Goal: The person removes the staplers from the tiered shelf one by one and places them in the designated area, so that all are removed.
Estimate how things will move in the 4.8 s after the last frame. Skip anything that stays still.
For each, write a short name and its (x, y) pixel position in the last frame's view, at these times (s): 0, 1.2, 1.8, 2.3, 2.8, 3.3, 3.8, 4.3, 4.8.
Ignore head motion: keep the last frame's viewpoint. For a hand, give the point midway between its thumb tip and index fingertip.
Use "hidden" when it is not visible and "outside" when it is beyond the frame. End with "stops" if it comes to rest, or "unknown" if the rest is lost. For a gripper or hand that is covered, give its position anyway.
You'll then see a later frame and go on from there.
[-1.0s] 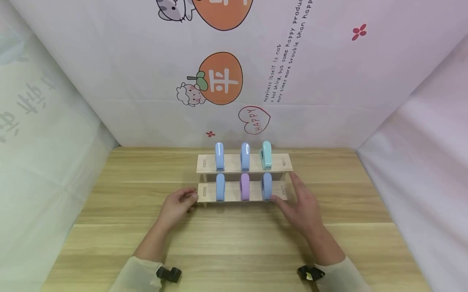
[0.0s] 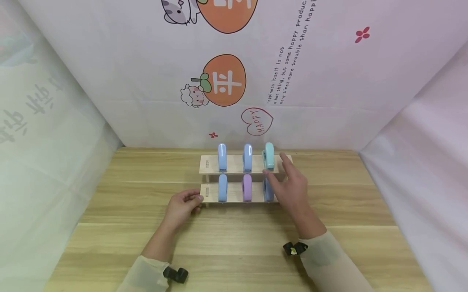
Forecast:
mint green stapler: (269, 157) (270, 156) (277, 156) (284, 156) (293, 156) (300, 157) (308, 160) (313, 164) (316, 168)
right hand: (277, 162) (275, 154) (283, 154) (291, 154) (300, 155) (307, 156) (314, 158) (319, 164) (322, 168)

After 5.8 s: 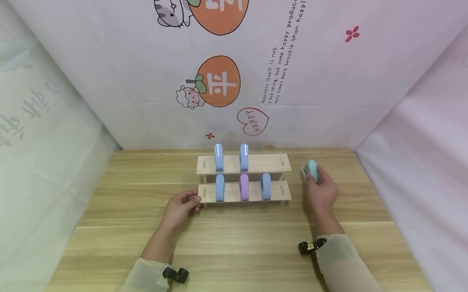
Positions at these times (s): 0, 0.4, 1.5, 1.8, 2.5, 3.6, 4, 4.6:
right hand: (319, 170) (318, 171) (317, 174) (317, 175) (320, 172) (317, 161) (314, 159) (305, 157)

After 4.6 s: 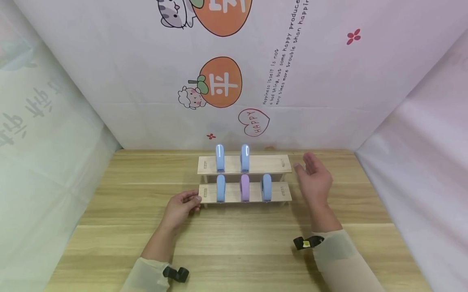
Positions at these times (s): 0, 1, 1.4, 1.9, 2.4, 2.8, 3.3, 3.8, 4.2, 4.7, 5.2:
right hand: (306, 158) (293, 156) (286, 157) (276, 158) (269, 158) (264, 159) (256, 159) (251, 158) stops

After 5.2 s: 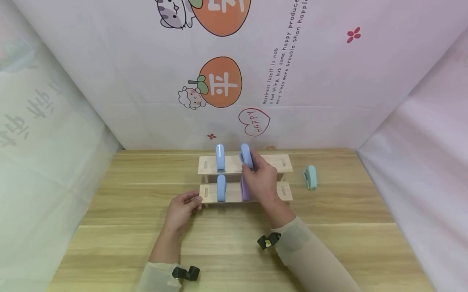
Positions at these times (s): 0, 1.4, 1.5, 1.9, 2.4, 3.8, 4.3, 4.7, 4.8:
light blue stapler: (246, 157) (256, 155) (258, 155) (262, 156) (271, 156) (291, 156) (299, 158) (303, 160) (304, 160)
right hand: (253, 157) (264, 155) (265, 155) (270, 155) (278, 156) (298, 157) (306, 159) (309, 160) (309, 160)

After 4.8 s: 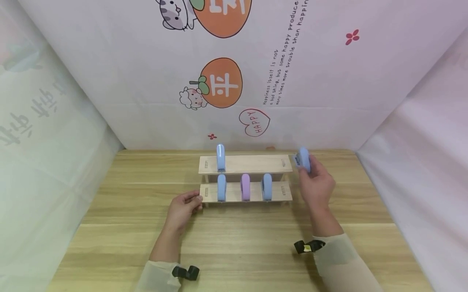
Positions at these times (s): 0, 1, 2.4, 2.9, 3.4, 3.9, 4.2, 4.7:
light blue stapler: (303, 161) (315, 165) (326, 169) (327, 172) (327, 174) stops
right hand: (309, 161) (322, 166) (335, 170) (335, 173) (335, 176) (333, 177) stops

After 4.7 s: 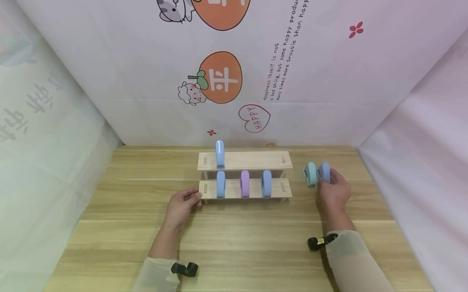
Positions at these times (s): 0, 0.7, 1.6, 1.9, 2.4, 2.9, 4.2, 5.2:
right hand: (332, 175) (336, 173) (333, 163) (330, 161) (323, 159) (316, 157) (296, 155) (280, 155)

